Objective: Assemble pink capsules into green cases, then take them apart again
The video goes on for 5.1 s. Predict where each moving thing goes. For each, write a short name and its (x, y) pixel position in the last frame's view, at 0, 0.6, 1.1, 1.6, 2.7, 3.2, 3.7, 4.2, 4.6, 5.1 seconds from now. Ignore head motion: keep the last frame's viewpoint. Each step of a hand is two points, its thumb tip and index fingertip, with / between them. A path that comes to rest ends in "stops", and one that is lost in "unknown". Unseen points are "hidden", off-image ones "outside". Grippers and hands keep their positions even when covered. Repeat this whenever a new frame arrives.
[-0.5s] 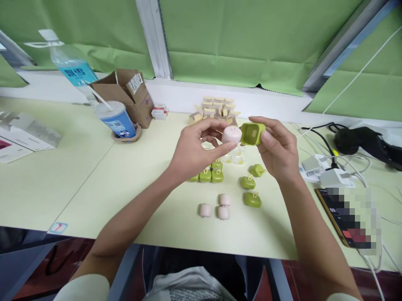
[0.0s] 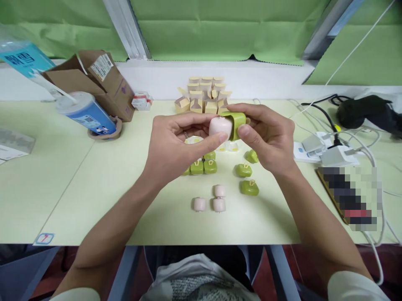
pink capsule: (220, 128) (219, 126) (229, 127) (229, 135) (229, 129) (230, 134) (245, 104) (233, 117) (228, 131) hidden
green case with loop: (235, 125) (234, 124) (241, 120) (237, 123) (239, 126) (241, 128) (257, 109) (245, 119) (237, 127) (221, 156)
left hand: (230, 137)/(223, 120) (232, 130)/(219, 122) (243, 149)/(232, 116) (236, 148)/(242, 134) (233, 143)/(246, 127) (239, 142)/(245, 125) (233, 139)/(241, 126) (234, 142)/(242, 98) (190, 112)/(200, 116) (192, 122)/(199, 123)
right hand: (238, 133)/(229, 109) (220, 155)/(222, 108) (233, 146)/(249, 128) (225, 155)/(243, 138) (231, 150)/(245, 140) (237, 147)/(247, 122) (263, 103)/(259, 98) (252, 104)/(248, 105) (228, 142)/(232, 123) (224, 161)/(222, 154)

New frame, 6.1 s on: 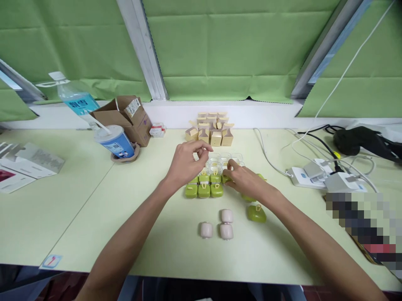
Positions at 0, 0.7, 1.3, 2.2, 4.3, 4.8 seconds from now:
green case with loop: (261, 177) hidden hidden hidden (256, 182) (260, 161)
left hand: (205, 153)/(212, 155) (204, 153)/(211, 155) (203, 152)/(209, 153) (204, 152)/(210, 154) outside (205, 226)/(206, 220)
right hand: (228, 182)/(226, 178) (228, 179)/(224, 176) (235, 162)/(226, 158) (233, 178)/(229, 180) (256, 176)/(258, 173) (258, 168)/(249, 154)

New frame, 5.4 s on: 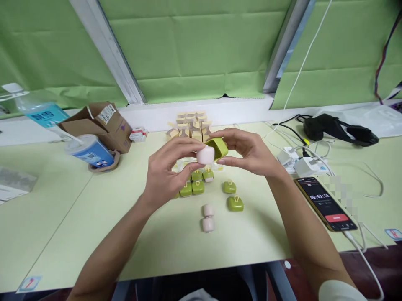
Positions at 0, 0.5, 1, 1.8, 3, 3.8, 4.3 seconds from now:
pink capsule: (205, 155) (196, 158) (196, 159) (190, 160) (196, 161) (188, 159) (199, 149)
green case with loop: (218, 148) (191, 153) (193, 155) (164, 153) (161, 158) (161, 166) (197, 151)
left hand: (204, 163)/(206, 152) (200, 166)/(200, 153) (204, 171)/(196, 155) (206, 177)/(195, 155) (201, 170)/(202, 157) (201, 171)/(191, 151) (200, 163)/(193, 147)
right hand: (217, 165)/(209, 137) (208, 172)/(202, 146) (207, 173)/(198, 144) (204, 170)/(202, 162) (203, 173)/(206, 167) (199, 177)/(193, 149) (204, 159)/(203, 137)

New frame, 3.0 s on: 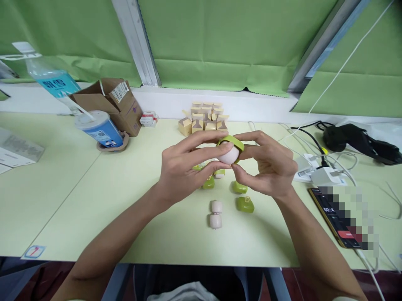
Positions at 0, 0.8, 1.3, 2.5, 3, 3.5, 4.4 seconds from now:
pink capsule: (229, 154) (220, 150) (229, 141) hidden hidden hidden hidden
green case with loop: hidden hidden (266, 143) (219, 184) (219, 183) (223, 184) (223, 184)
pink capsule: (216, 207) (216, 207) (216, 207) (216, 207) (216, 207) (217, 211) (223, 153)
green case with loop: (239, 187) (239, 187) (239, 187) hidden hidden (241, 187) (241, 150)
left hand: (230, 165)/(237, 150) (235, 166)/(221, 143) (230, 157)/(226, 138) (200, 141)/(204, 144) (203, 145)/(207, 148) (208, 207)/(222, 213) (223, 161)/(232, 147)
right hand: (229, 169)/(236, 163) (224, 172)/(224, 140) (232, 153)/(233, 128) (222, 189)/(217, 179) (221, 187)/(217, 178) (248, 185)/(242, 185) (244, 152)/(231, 137)

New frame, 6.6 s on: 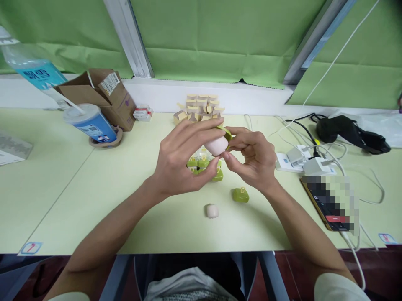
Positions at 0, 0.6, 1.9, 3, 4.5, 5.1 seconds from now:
pink capsule: (217, 145) (217, 150) (218, 137) (230, 143) hidden (227, 168)
green case with loop: (225, 134) (228, 139) (224, 139) (236, 140) (225, 163) (228, 163)
left hand: (219, 154)/(231, 138) (221, 158)/(224, 142) (224, 152)/(226, 132) (202, 135)/(207, 132) (206, 141)/(213, 139) (208, 230)/(208, 209)
right hand: (221, 157)/(228, 148) (219, 164)/(227, 158) (224, 151)/(224, 123) (231, 148)/(230, 135) (229, 164)/(222, 161) (243, 199)/(235, 191)

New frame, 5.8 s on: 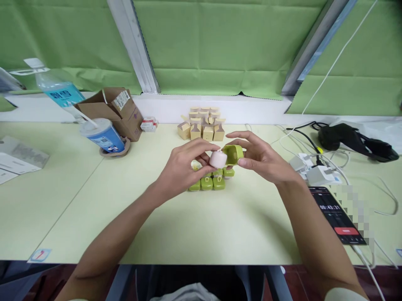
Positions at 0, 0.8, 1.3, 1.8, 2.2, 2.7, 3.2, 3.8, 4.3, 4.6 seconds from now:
pink capsule: (218, 159) (224, 160) (225, 157) (222, 159) (223, 160) (224, 158) (214, 157) (220, 144) hidden hidden
green case with loop: (233, 154) (243, 156) (243, 154) (229, 153) (230, 154) (239, 153) (219, 158) (229, 145) (235, 181) (232, 181)
left hand: (217, 165)/(221, 155) (220, 164)/(222, 160) (230, 175)/(225, 153) (230, 178)/(228, 155) (231, 179)/(226, 159) (231, 181)/(222, 155) (228, 175)/(222, 145) (221, 158)/(218, 132) (213, 149)/(211, 147) (214, 151)/(214, 149)
right hand: (237, 161)/(226, 140) (232, 174)/(222, 152) (233, 164)/(235, 155) (225, 171)/(231, 162) (227, 170)/(232, 166) (226, 173)/(230, 163) (223, 174)/(230, 152) (226, 153)/(229, 133) (237, 185)/(232, 183) (234, 184)/(232, 186)

